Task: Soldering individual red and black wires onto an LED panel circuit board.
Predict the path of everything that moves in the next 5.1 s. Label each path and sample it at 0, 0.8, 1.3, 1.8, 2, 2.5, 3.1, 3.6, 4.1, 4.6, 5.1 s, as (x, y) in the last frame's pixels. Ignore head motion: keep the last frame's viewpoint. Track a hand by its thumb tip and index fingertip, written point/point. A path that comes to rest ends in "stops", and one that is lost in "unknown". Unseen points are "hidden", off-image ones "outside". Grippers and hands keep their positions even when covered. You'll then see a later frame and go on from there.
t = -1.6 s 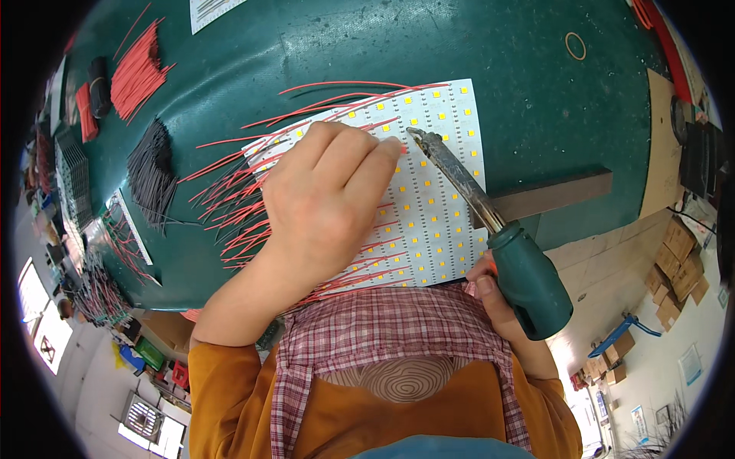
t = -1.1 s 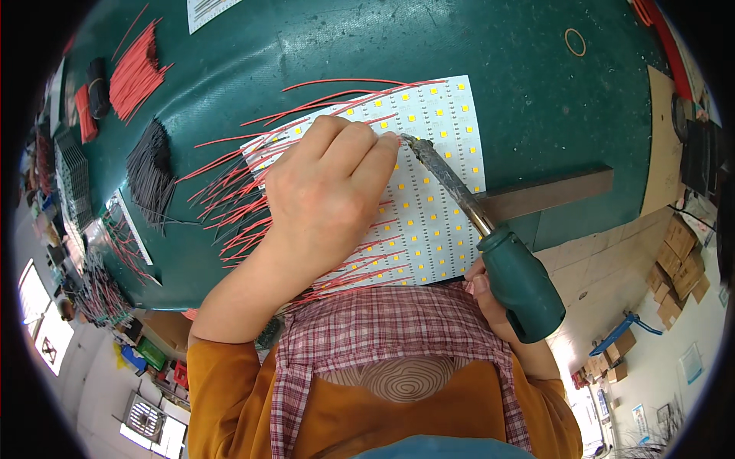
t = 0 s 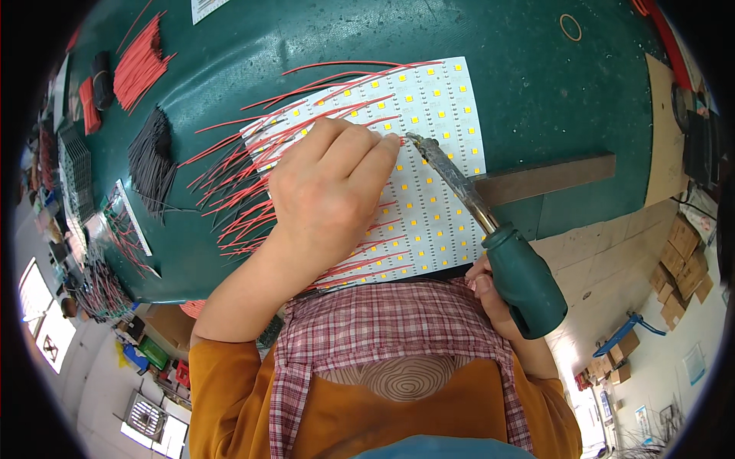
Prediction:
green-handled soldering gun: (504, 241) (508, 244) (495, 241) (505, 244) (503, 248) (495, 249) (503, 246) (492, 249) (504, 231) (509, 219) (518, 217)
white LED panel with wires: (379, 174) (377, 167) (373, 159) (375, 162) (375, 158) (372, 150) (368, 140) stops
small bunch of red wires: (402, 141) (406, 157) (400, 142) (401, 145) (406, 156) (402, 153) hidden hidden hidden hidden hidden
left hand: (374, 168)/(392, 140) (372, 175)/(390, 150) (375, 166)/(388, 145) (376, 168)/(392, 148) (373, 187)/(390, 160) (378, 179)/(392, 153) (375, 180)/(388, 159) (374, 178)/(394, 164) (381, 179)/(391, 159) (135, 34)/(133, 15) (150, 30)/(154, 24)
right hand: (468, 279)/(475, 267) (477, 274)/(477, 266) (474, 268)/(474, 254) (470, 278)/(472, 267) (474, 277)/(475, 269) (469, 272)/(474, 266) (470, 276)/(473, 269) (469, 272)/(472, 267) (475, 263)/(477, 259) (481, 257)/(480, 245) (483, 254)/(486, 237)

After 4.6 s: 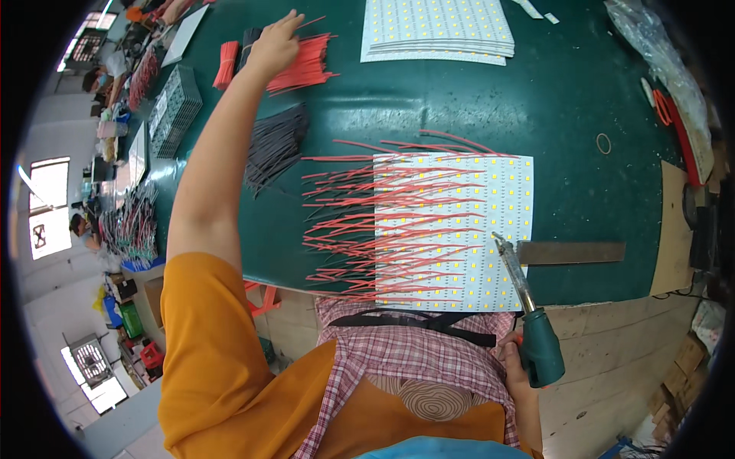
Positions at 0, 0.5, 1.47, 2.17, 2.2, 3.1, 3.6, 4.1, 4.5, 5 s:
green-handled soldering gun: (534, 319) (542, 319) (538, 322) (540, 321) (541, 321) (537, 324) (543, 326) (526, 343) (518, 349) (511, 350)
white LED panel with wires: (452, 232) (452, 232) (452, 232) (452, 232) (452, 232) (452, 232) (452, 232) (452, 232) (465, 218) (465, 218)
small bunch of red wires: hidden hidden (310, 35) (302, 21) (303, 21) (360, 27) (388, 85) (478, 267) (479, 260) (479, 259)
left hand: (293, 37)/(297, 18) (307, 43)/(311, 40) (305, 32)/(302, 32) (290, 31)/(291, 28) (290, 29)/(290, 26) (361, 26)/(365, 22) (371, 112)/(390, 97) (457, 271)/(472, 253) stops
right hand: (503, 346)/(505, 335) (505, 344)/(511, 331) (496, 346)/(504, 333) (500, 347)/(506, 336) (500, 346)/(507, 334) (503, 342)/(511, 327) (493, 351)/(502, 336) (486, 364)/(496, 347) (485, 365)/(493, 354) (488, 359)/(494, 354)

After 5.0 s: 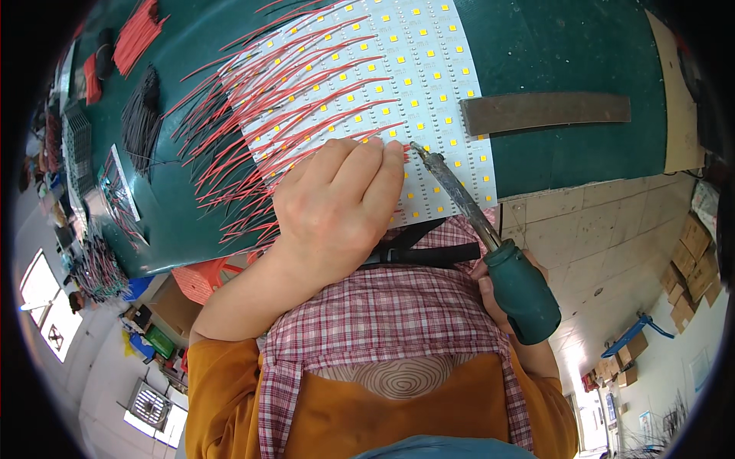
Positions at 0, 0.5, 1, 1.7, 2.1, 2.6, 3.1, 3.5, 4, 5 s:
green-handled soldering gun: (502, 255) (515, 254) (507, 261) (518, 256) (511, 264) (500, 267) (509, 267) (504, 275) (499, 275) (511, 97)
white LED panel with wires: (364, 102) (364, 97) (365, 97) (365, 97) (368, 92) (366, 90) (365, 88) (365, 88) (367, 86) (366, 109)
small bunch of red wires: (407, 153) (398, 161) (408, 168) (408, 166) (417, 191) (415, 182) (412, 185) (416, 197) (418, 194) (392, 115)
left hand: (382, 174)/(394, 146) (376, 174)/(386, 149) (383, 187)/(397, 162) (386, 183)/(398, 162) (386, 201)/(402, 179) (391, 195)/(408, 178) (382, 196)/(401, 179) (386, 209)/(407, 194) (393, 213)/(409, 195) (354, 136)/(372, 115)
right hand: (475, 272)/(482, 264) (476, 281)/(478, 273) (474, 283)/(482, 278) (472, 288)/(475, 275) (474, 287)/(471, 275) (476, 283)/(483, 280) (475, 290)/(475, 279) (481, 292)/(484, 288) (481, 292)/(484, 280) (544, 144)/(551, 105)

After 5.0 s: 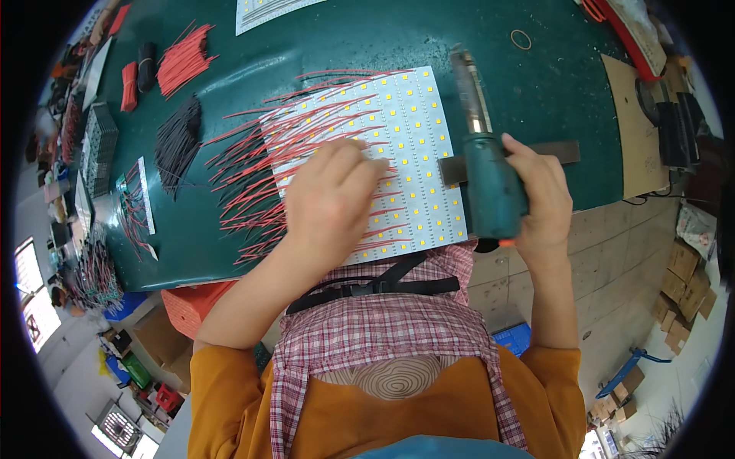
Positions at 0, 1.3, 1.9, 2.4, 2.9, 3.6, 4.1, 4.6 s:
green-handled soldering gun: (483, 155) (497, 257) (488, 269) (499, 266) (486, 269) (493, 274) (484, 275) (496, 258)
white LED panel with wires: (370, 164) (361, 212) (362, 219) (361, 211) (362, 204) (361, 200) (362, 194) (362, 194)
small bunch of red wires: (389, 170) (396, 153) (401, 159) (395, 163) (399, 163) hidden hidden hidden
left hand: (359, 186)/(374, 170) (369, 164)/(385, 152) (376, 175)/(390, 161) (372, 179)/(387, 157) (376, 179)/(388, 168) (373, 196)/(389, 171) (376, 195)/(393, 173) (377, 189)/(389, 168)
right hand: (511, 191)/(513, 158) (454, 297)/(455, 280) (463, 296)/(464, 291) (451, 305)/(455, 288) (457, 293)/(463, 284) (454, 304)/(455, 293) (457, 295)/(462, 291) (454, 293)/(453, 285)

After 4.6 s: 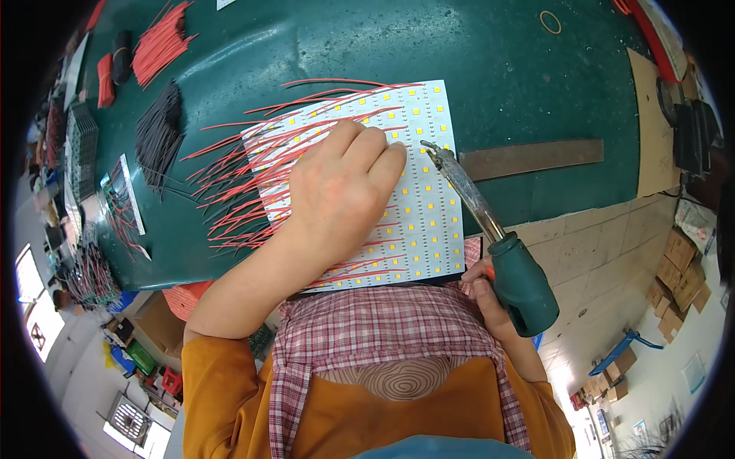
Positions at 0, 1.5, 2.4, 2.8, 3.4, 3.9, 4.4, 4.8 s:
green-handled soldering gun: (505, 247) (512, 232) (505, 245) (502, 252) (497, 270) (500, 270) (499, 277) (490, 277)
small bunch of red wires: hidden (176, 23) (166, 26) (349, 164) (410, 172) (408, 171) (412, 194) (410, 185)
left hand: (382, 176)/(396, 152) (172, 25)/(177, 18) (185, 56)/(183, 60) (309, 164)/(330, 137) (385, 196)/(399, 167) (382, 192)/(397, 166) (384, 208)/(399, 182) (388, 202)/(400, 181)
right hand: (461, 282)/(461, 274) (473, 271)/(473, 261) (474, 271)/(473, 264) (459, 287)/(464, 268) (465, 293)/(470, 283) (467, 291)/(470, 284) (467, 297)/(471, 291) (462, 297)/(473, 290)

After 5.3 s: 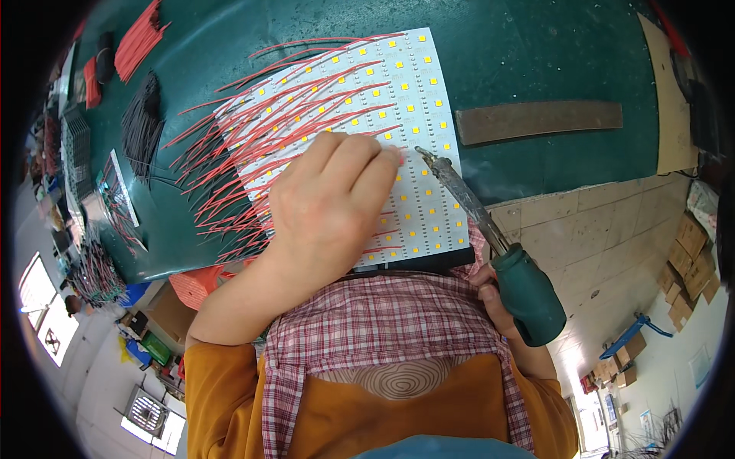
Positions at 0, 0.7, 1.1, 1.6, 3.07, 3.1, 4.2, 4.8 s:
green-handled soldering gun: (509, 258) (496, 264) (507, 263) (499, 272) (495, 276) (495, 276) (498, 259) (506, 262)
white LED panel with wires: (350, 145) (350, 139) (351, 139) (353, 134) (355, 126) stops
small bunch of red wires: (403, 155) (403, 169) (404, 173) (408, 184) (411, 195) (411, 195) (405, 174) (405, 181)
left hand: (375, 179)/(386, 154) (378, 191)/(392, 165) (374, 192)/(390, 164) (382, 203)/(397, 185) (384, 210)/(401, 195) (384, 209)/(401, 194) (377, 188)/(395, 176) (387, 196)/(395, 185)
right hand: (469, 284)/(472, 273) (472, 281)/(479, 276) (472, 283)/(481, 273) (476, 289)/(482, 281) (476, 291)/(479, 286) (477, 290)/(480, 285) (478, 276)/(486, 262) (475, 283)/(481, 274)

